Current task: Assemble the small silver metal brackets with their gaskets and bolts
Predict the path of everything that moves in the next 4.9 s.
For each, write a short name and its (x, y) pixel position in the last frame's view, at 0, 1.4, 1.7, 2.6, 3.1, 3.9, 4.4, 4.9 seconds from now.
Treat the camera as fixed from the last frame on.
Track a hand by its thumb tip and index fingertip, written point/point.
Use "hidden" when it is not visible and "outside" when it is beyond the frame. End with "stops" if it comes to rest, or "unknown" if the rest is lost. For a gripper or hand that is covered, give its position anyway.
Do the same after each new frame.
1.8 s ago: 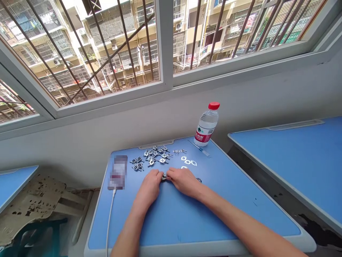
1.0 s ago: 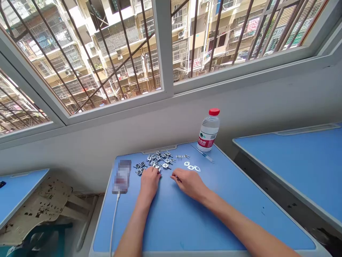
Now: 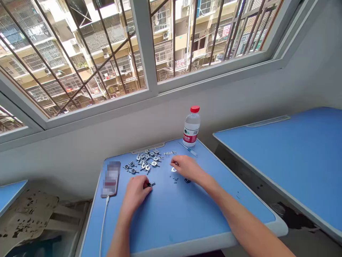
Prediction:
silver bracket body with dark center: (149, 186) (164, 189) stops
small silver lever insert: (173, 153) (173, 153) (173, 153) (173, 153) (176, 153) (163, 188) stops
small metal screwdriver: (176, 163) (182, 164) (181, 166) (181, 154) hidden hidden (181, 167) (182, 166)
left hand: (147, 187)/(148, 187) (162, 192)/(165, 188) (163, 194)/(164, 189) (163, 193)/(164, 189) (163, 192)/(166, 189) (160, 190)/(163, 191) stops
right hand: (174, 163)/(173, 168) (183, 164)/(179, 167) (182, 166)/(178, 170) (181, 155)/(179, 155) (180, 152)/(178, 154) (170, 187)/(169, 192) (178, 166)/(177, 171) (182, 168)/(179, 171)

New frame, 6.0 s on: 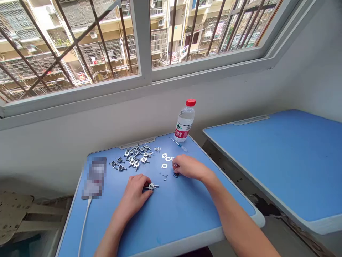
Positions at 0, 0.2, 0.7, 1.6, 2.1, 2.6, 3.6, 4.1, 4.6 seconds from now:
thin black ring gasket: (176, 175) (174, 174) (156, 185) (155, 189) (156, 189) hidden hidden hidden hidden
small metal screwdriver: hidden hidden (162, 179) (162, 184) hidden hidden (170, 165) (168, 168) hidden
left hand: (148, 190)/(150, 188) (148, 190)/(150, 188) (148, 189)/(151, 188) (150, 188)/(153, 187) (150, 188)/(156, 186) (150, 186)/(155, 188) (152, 188)/(157, 185) (152, 187)/(154, 188) (152, 188)/(155, 188)
right hand: (181, 172)/(178, 174) (182, 172)/(179, 174) (161, 184)/(158, 188) (159, 187)/(157, 191) (159, 186)/(157, 190) (158, 184)/(156, 188) (166, 167)/(166, 172) (166, 169)/(166, 174) (169, 169)/(168, 174)

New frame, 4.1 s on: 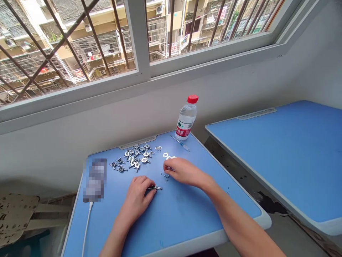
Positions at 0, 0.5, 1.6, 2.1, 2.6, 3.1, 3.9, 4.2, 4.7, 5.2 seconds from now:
flat silver oval cover plate: (165, 167) (165, 167) (165, 167) (165, 166) (166, 166) (152, 171) (154, 179) (167, 193) (164, 190) (162, 196)
small metal screwdriver: (169, 168) hidden hidden hidden hidden (165, 168) (164, 173) (165, 176) (167, 182) (167, 182)
left hand: (153, 189)/(155, 190) (153, 189)/(156, 190) (150, 193)/(153, 188) (148, 192)/(151, 188) (148, 190)/(151, 186) (145, 179)/(149, 177) (150, 184)/(151, 169) (158, 190)/(155, 183) (152, 192)/(155, 184) (151, 190)/(155, 189)
right hand: (168, 170)/(168, 175) (170, 169)/(170, 174) (173, 168)/(171, 174) (169, 165)/(167, 164) (170, 166)/(169, 166) (154, 171)/(153, 176) (160, 176)/(160, 182) (170, 188)/(169, 193) (170, 185)/(166, 190) (166, 191)/(164, 197)

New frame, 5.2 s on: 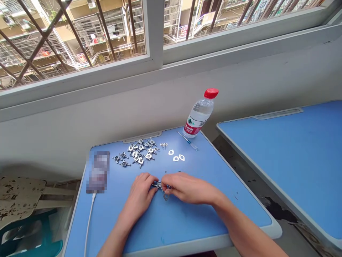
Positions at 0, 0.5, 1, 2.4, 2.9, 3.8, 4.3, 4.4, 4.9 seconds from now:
flat silver oval cover plate: (166, 195) (164, 189) (162, 184) (159, 182) (160, 184) hidden hidden hidden hidden
small metal screwdriver: (171, 181) (171, 181) hidden (170, 186) (170, 187) (169, 187) (176, 175) (179, 168) (180, 163)
right hand: (171, 190)/(168, 196) (172, 188)/(168, 193) (165, 183)/(164, 186) (170, 185)/(172, 190) (172, 184)/(172, 190) (173, 184)/(173, 191) (175, 175)/(174, 181) (178, 169)/(177, 175) (180, 164)/(178, 169)

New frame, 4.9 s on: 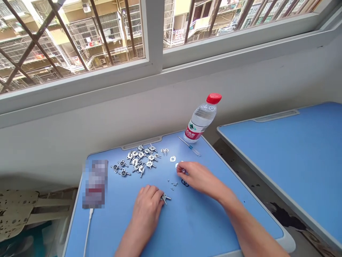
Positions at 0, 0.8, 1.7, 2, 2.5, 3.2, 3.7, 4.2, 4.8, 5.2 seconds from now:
small metal screwdriver: (183, 171) (179, 180) (172, 191) (173, 192) (173, 191) (172, 190) (174, 188) (173, 192) (171, 199) (171, 198)
left hand: (159, 198)/(164, 198) (159, 197)/(164, 197) (163, 202)/(164, 201) (165, 205)/(162, 204) (165, 201)/(160, 204) (159, 199)/(163, 202) (157, 202)/(162, 202) (157, 204)/(161, 204) stops
right hand: (184, 173)/(182, 179) (180, 181)/(179, 187) (168, 195)/(168, 201) (165, 194)/(168, 201) unknown

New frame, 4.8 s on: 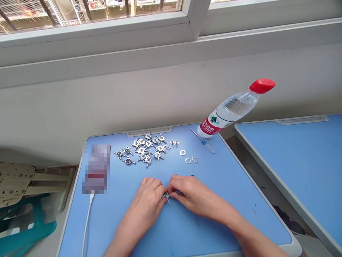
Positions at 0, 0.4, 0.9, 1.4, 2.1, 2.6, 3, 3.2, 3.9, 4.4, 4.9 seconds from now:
small metal screwdriver: (179, 193) (178, 192) (182, 191) (179, 191) (180, 187) (181, 182) (186, 187) (181, 185) (179, 186) (179, 182) (183, 183)
right hand: (174, 192)/(174, 200) (176, 190)/(172, 197) (177, 190)/(173, 196) (173, 190)/(170, 196) (173, 189)/(173, 195) (172, 183)/(170, 186) (181, 167)/(182, 182) (179, 172)/(178, 186) (174, 181)/(174, 195) (174, 191)/(162, 193) (175, 191)/(169, 189)

